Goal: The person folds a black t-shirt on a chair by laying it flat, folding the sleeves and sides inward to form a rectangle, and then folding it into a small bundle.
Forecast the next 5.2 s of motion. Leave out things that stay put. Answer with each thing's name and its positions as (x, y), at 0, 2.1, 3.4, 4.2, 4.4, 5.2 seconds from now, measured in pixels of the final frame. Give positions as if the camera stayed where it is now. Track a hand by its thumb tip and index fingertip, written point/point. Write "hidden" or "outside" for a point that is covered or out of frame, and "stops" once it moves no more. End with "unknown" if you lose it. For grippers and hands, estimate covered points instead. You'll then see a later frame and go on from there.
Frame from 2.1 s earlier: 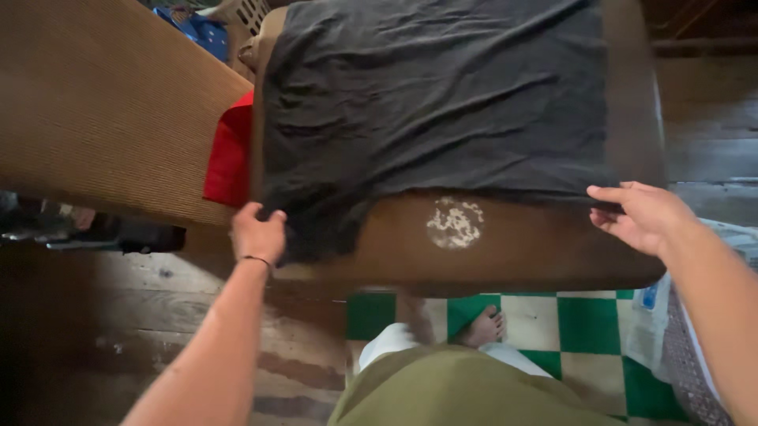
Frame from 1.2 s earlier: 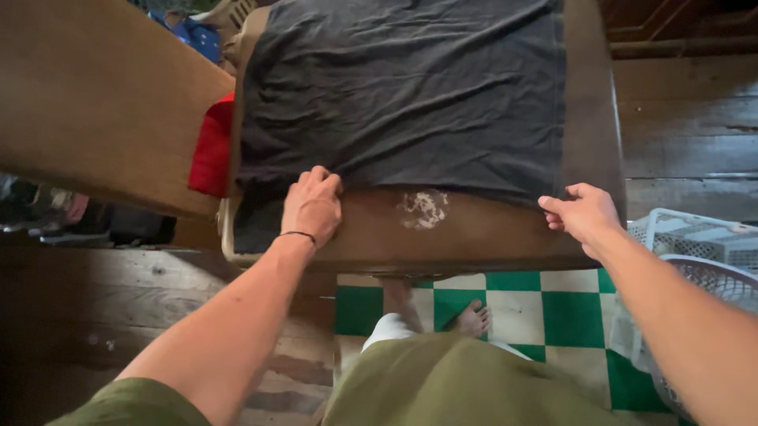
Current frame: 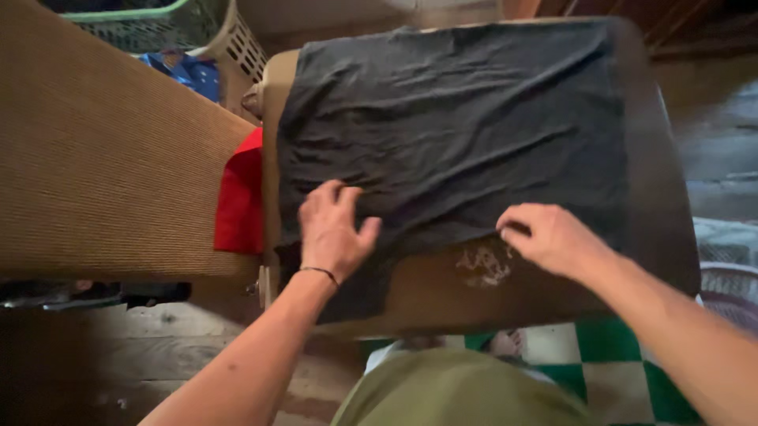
black t-shirt with red and white print: (450, 140) (446, 215) (458, 166) (466, 175) (469, 179) (466, 191)
left hand: (376, 226)/(356, 195) outside (534, 317)/(493, 289) (497, 338)/(489, 350) (497, 352)/(490, 360) (492, 278)/(435, 269)
right hand: (502, 232)/(499, 223) (674, 39)/(694, 25) (618, 128)/(617, 106) (593, 112)/(592, 104) (603, 113)/(589, 101) (535, 94)/(544, 83)

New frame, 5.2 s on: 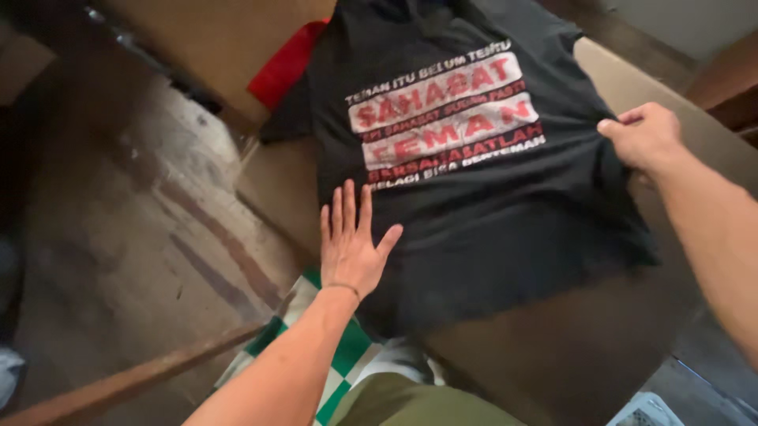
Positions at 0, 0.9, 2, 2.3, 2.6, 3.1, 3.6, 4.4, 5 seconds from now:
black t-shirt with red and white print: (459, 160) (440, 134) (440, 141) (442, 156) (468, 161) (465, 184) (471, 182) (442, 180) (453, 178)
left hand: (400, 226)/(363, 181) (533, 111)/(546, 81) (521, 272)/(525, 189) (480, 291)/(469, 213) (447, 358)/(435, 305) (402, 261)/(384, 230) (356, 116)/(340, 75) (334, 115)/(316, 70) (527, 62)/(555, 61)
right hand: (599, 125)/(619, 124) (600, 215)/(609, 222) (598, 240)/(618, 237) (610, 248)/(614, 231) (684, 241)/(688, 226) (681, 221)/(690, 216) (475, 82)/(483, 59) (432, 56)/(469, 15) (652, 240)/(677, 223)

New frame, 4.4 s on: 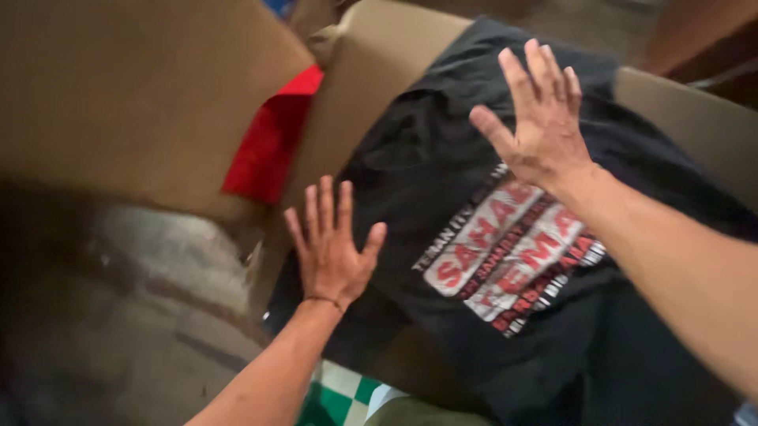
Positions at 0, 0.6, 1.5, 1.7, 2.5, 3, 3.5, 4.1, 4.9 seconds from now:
black t-shirt with red and white print: (545, 266) (528, 240) outside outside (553, 266) (524, 279) (518, 252) (535, 200) (492, 218)
left hand: (381, 223)/(344, 180) (574, 90)/(606, 80) outside outside (345, 374)/(358, 343) (366, 310)/(356, 291) (455, 182)/(455, 148) (484, 77)/(460, 24) (347, 282)/(326, 218)
right hand: (482, 125)/(511, 65) outside outside outside outside/(667, 425) (643, 374)/(659, 344) (637, 223)/(671, 188) (667, 140)/(726, 97) (588, 324)/(655, 304)

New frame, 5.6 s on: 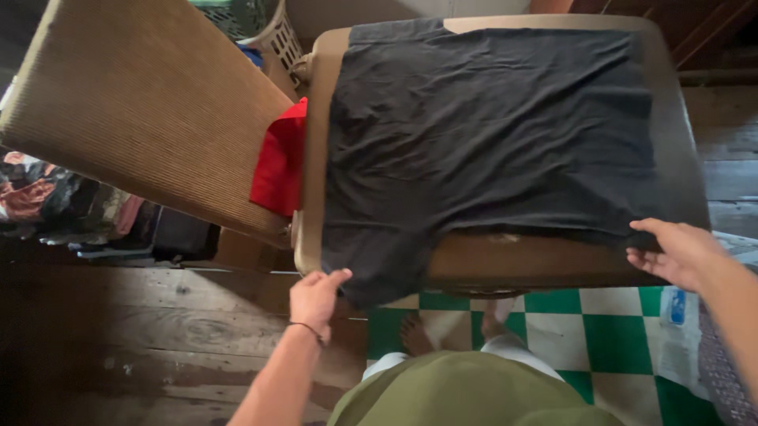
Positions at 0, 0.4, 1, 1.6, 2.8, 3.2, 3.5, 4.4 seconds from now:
black t-shirt with red and white print: (483, 136) (503, 110) (531, 99) (513, 107) (486, 108) (469, 102) (463, 107) (483, 102)
left hand: (347, 273)/(338, 285) (330, 156)/(318, 144) (371, 79)/(364, 75) (347, 128)/(341, 119) (350, 115)/(341, 106) (347, 178)/(334, 172) (342, 177)/(336, 178) (339, 179)/(331, 179)
right hand: (637, 226)/(656, 229) (688, 168)/(697, 164) (681, 134)/(687, 126) (664, 131)/(657, 133) (565, 105)/(571, 89) (369, 91)/(359, 64) (364, 107)/(346, 91) (408, 111)/(434, 111)

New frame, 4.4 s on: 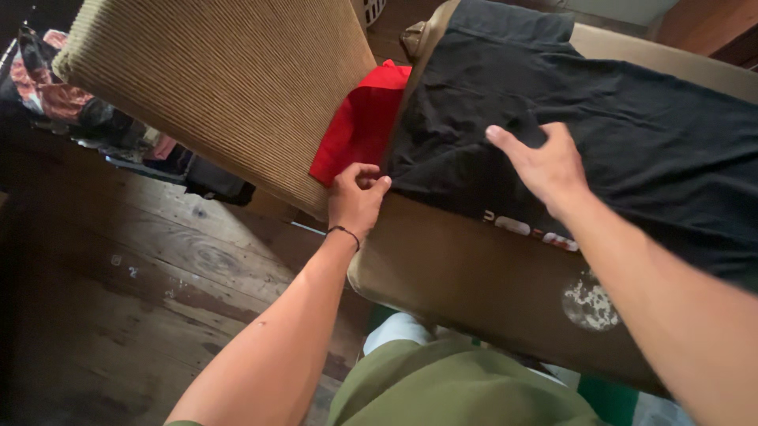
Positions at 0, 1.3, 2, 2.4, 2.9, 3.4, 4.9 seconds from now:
black t-shirt with red and white print: (592, 154) (594, 149) (612, 157) (619, 151) (617, 184) (630, 175) (612, 184)
left hand: (387, 179)/(377, 173) (395, 170)/(387, 166) (498, 214)/(464, 159) (474, 193)/(429, 153) (569, 64)/(603, 40) (505, 30)/(507, 3) (492, 199)/(497, 187)
right hand: (500, 134)/(527, 142) (528, 160)/(538, 145) (582, 115)/(589, 116) (530, 216)/(553, 151) outside outside outside

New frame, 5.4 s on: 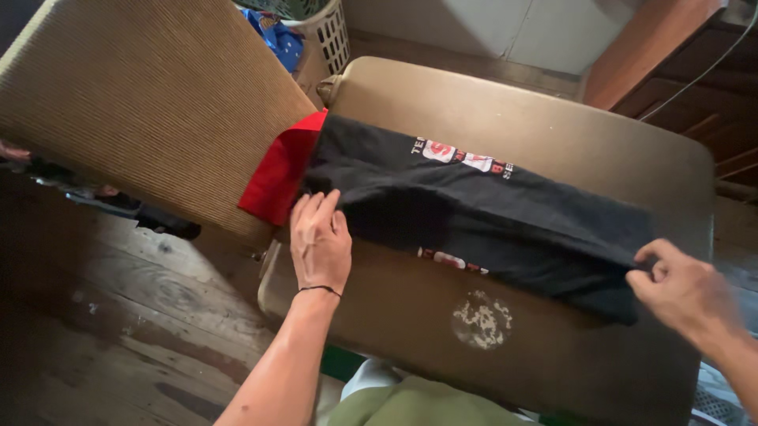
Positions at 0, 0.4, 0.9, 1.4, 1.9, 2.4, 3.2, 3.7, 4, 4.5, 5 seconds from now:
black t-shirt with red and white print: (468, 213) (465, 218) (470, 216) (471, 222) (471, 227) (494, 225) (515, 231) (496, 230) (473, 237) (435, 235) (432, 223)
left hand: (337, 211)/(335, 190) (329, 221)/(334, 201) (312, 142)/(310, 134) (344, 143)/(341, 126) (360, 148)/(352, 127) (406, 190)/(384, 158) (499, 212)/(492, 171) (400, 252)/(385, 215) (316, 278)/(310, 255) (298, 254)/(298, 250) (308, 231)/(298, 232)
right hand: (640, 271)/(652, 264) (640, 272)/(644, 267) (604, 273)/(615, 250) (577, 275)/(604, 239) (628, 243)/(672, 245) (656, 235)/(657, 237) (557, 240)/(603, 197) (542, 240)/(588, 194) (377, 263)/(367, 235) (323, 264)/(328, 253) (325, 251)/(317, 224)

